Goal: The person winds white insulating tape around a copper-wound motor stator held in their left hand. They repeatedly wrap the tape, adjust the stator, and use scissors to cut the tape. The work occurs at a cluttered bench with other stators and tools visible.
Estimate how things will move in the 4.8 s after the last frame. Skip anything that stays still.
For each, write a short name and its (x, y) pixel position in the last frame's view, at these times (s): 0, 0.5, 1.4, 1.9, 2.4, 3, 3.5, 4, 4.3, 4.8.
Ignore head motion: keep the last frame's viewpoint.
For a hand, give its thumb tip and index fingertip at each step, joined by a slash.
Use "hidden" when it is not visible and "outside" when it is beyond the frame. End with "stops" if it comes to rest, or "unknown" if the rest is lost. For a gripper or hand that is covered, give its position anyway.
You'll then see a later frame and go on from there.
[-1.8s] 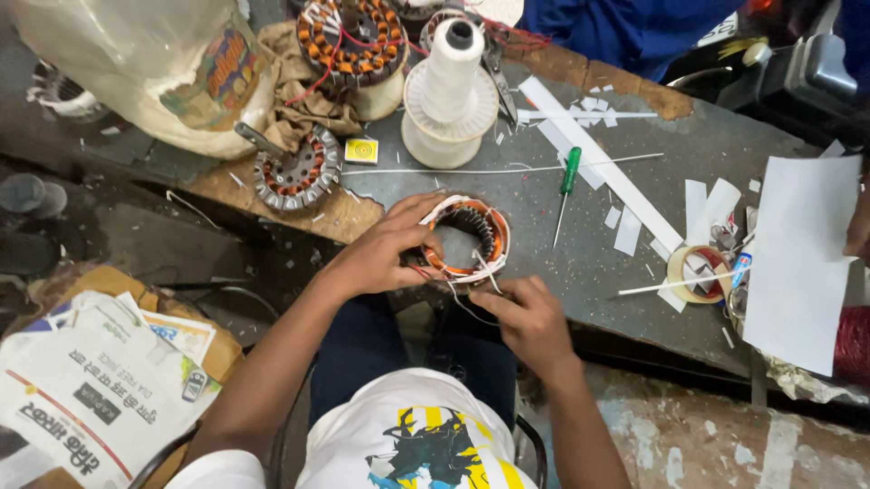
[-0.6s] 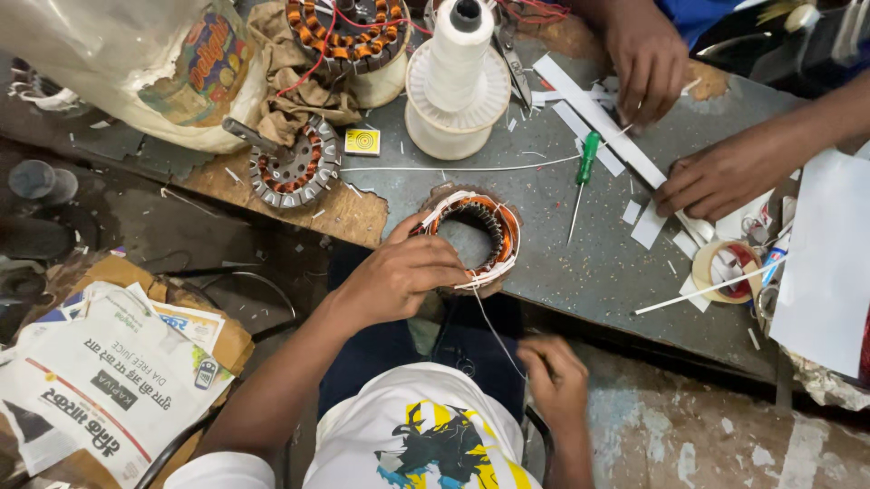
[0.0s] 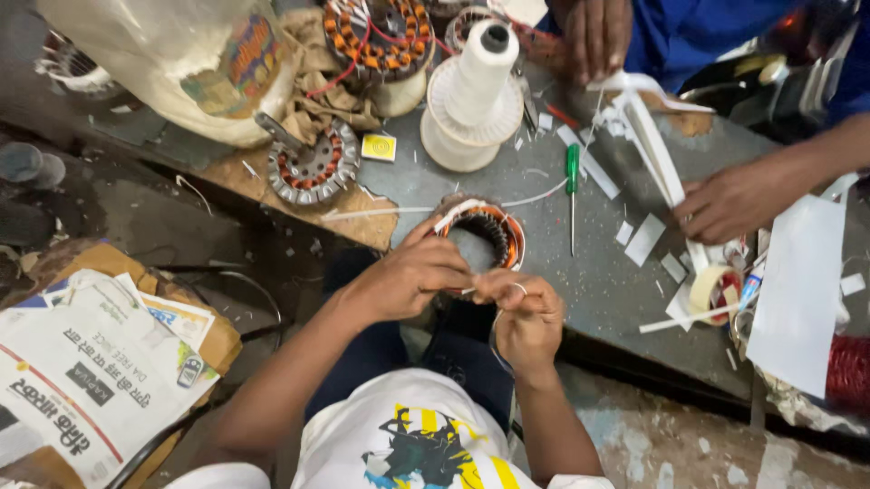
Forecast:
thin white binding tape: (495, 319) (481, 299) (525, 331) (522, 354) (478, 311) (491, 318) (488, 303) (474, 299) (477, 319) (491, 348)
left hand: (443, 288)/(472, 283) (470, 294)/(467, 282) (464, 289)/(467, 274) (464, 292)/(469, 275) (468, 286)/(472, 224) (472, 288)/(472, 221) (477, 289)/(503, 235) (472, 284)/(501, 236) (474, 283)/(492, 216) (477, 290)/(491, 245)
right hand: (529, 313)/(516, 314) (522, 333)/(509, 346) (586, 351)/(584, 353) (615, 389)/(619, 382) (518, 326)/(508, 313) (512, 256)/(502, 245) (481, 321)/(495, 308) (476, 321)/(463, 311) (499, 386)/(502, 393) (516, 377)/(516, 367)

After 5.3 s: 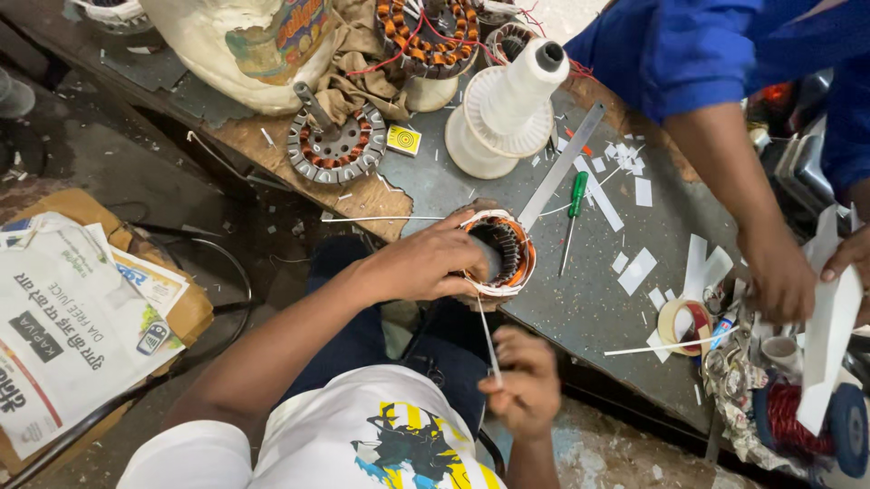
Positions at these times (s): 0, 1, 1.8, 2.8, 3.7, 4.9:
thin white binding tape: (487, 333) (487, 322) (484, 312) (479, 315) (464, 334) (486, 306)
dark steel scissors: (562, 118) (562, 118) (562, 118) (562, 118) (595, 111) (571, 358)
right hand: (484, 397)/(480, 376) (501, 329)/(511, 329) (497, 341)/(504, 341) (509, 295)/(517, 287) (615, 141)/(612, 122) (597, 399)/(569, 366)

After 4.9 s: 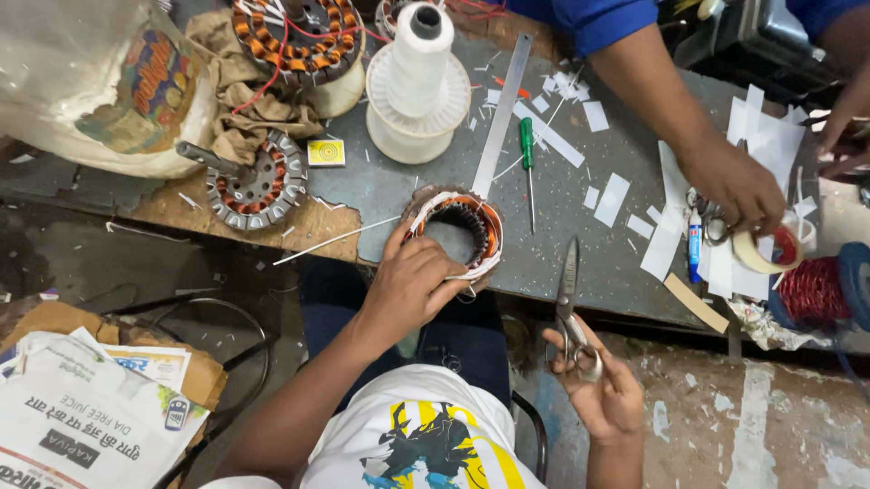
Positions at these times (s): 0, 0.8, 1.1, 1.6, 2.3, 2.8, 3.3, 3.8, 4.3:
thin white binding tape: (466, 295) (463, 295) (461, 294) (462, 293) (466, 296) (470, 293) (469, 295) (461, 291) (500, 307)
dark steel scissors: (568, 315) (527, 303) (530, 296) (530, 294) (605, 272) (593, 253) stops
left hand: (465, 286)/(459, 273) (465, 282)/(458, 269) (464, 284)/(457, 270) (463, 283)/(456, 270) (463, 284)/(458, 270) (463, 283)/(456, 269) (462, 285)/(455, 271) (457, 284)/(454, 269) (439, 287)/(448, 274)
right hand: (607, 345)/(574, 318) (514, 351)/(562, 332) (528, 338)/(565, 332) (523, 336)/(567, 329) (593, 311)/(629, 289) (497, 277)/(501, 263) (520, 266)/(512, 263) (458, 312)/(461, 297) (559, 320)/(554, 320)

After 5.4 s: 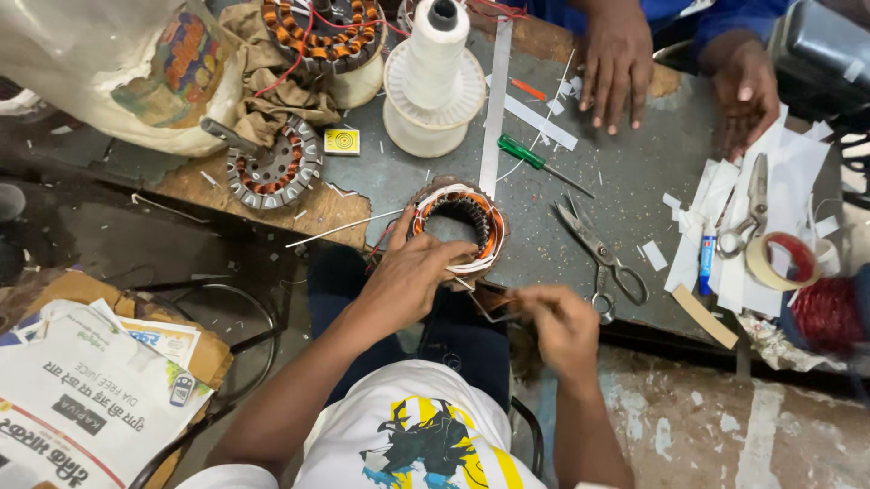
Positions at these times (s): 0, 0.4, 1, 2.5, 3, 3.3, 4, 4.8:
thin white binding tape: (481, 307) (492, 301) (483, 294) (468, 281) (476, 294) (465, 284) (481, 285) (442, 309)
left hand: (435, 271)/(469, 245) (439, 269)/(471, 241) (439, 269)/(468, 232) (438, 273)/(470, 242) (439, 272)/(471, 244) (443, 272)/(463, 230) (445, 277)/(463, 266) (438, 292)/(442, 272)
right hand: (525, 302)/(522, 287) (516, 231)/(499, 219) (508, 245)/(489, 227) (473, 302)/(486, 283) (498, 303)/(499, 294) (477, 333)/(480, 327) (486, 306)/(492, 300) (475, 344)/(471, 342)

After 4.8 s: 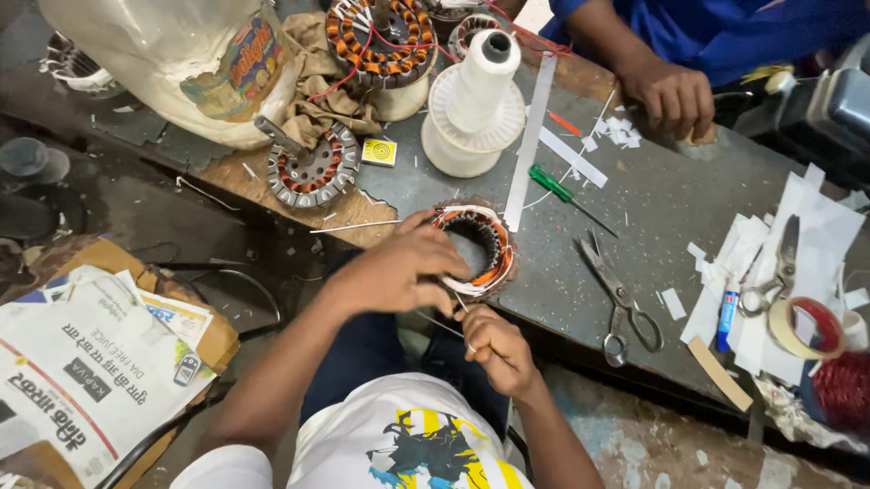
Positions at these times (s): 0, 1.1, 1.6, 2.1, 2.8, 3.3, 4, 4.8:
thin white binding tape: (451, 321) (509, 331) (530, 342) (472, 320) (491, 311) (483, 309) (479, 308) (475, 327)
left hand: (449, 304)/(455, 285) (455, 290)/(482, 263) (450, 284)/(480, 252) (451, 286)/(481, 252) (454, 284)/(468, 234) (452, 280)/(475, 231) (458, 285)/(468, 230) (457, 288)/(470, 249)
right hand: (480, 360)/(476, 357) (560, 367)/(557, 367) (629, 376)/(630, 376) (510, 350)/(511, 333) (515, 256)/(500, 241) (513, 267)/(502, 248) (505, 266)/(493, 249) (503, 395)/(513, 404)

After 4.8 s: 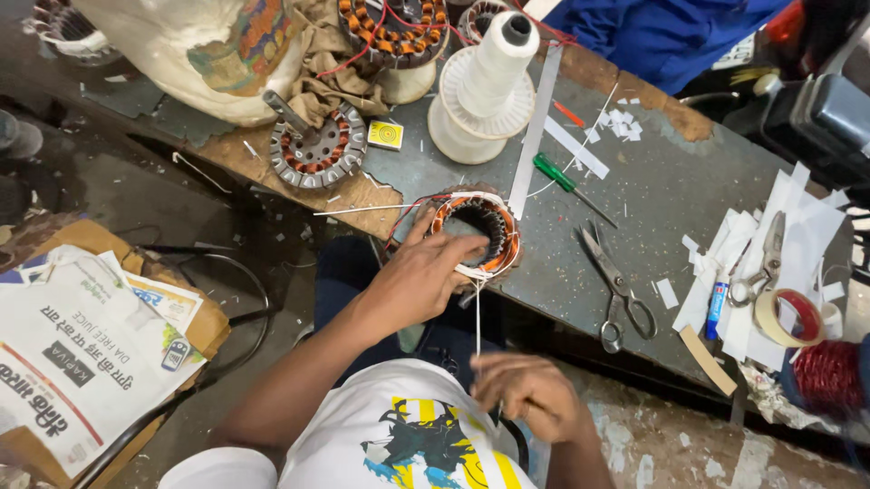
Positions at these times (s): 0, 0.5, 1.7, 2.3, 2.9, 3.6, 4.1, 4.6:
thin white binding tape: (478, 321) (481, 292) (467, 317) (490, 292) (485, 303) (503, 316) (492, 326) (484, 316)
left hand: (463, 280)/(479, 242) (470, 292)/(478, 278) (467, 290)/(480, 279) (474, 283)/(471, 276) (475, 300)/(475, 275) (440, 279)/(481, 259) (438, 278)/(475, 271) (445, 280)/(456, 233)
right hand: (506, 388)/(514, 397) (485, 314)/(498, 303) (459, 346)/(452, 352) (525, 342)/(503, 339) (519, 312)/(502, 323) (556, 345)/(545, 352) (563, 349)/(564, 341) (516, 335)/(519, 319)

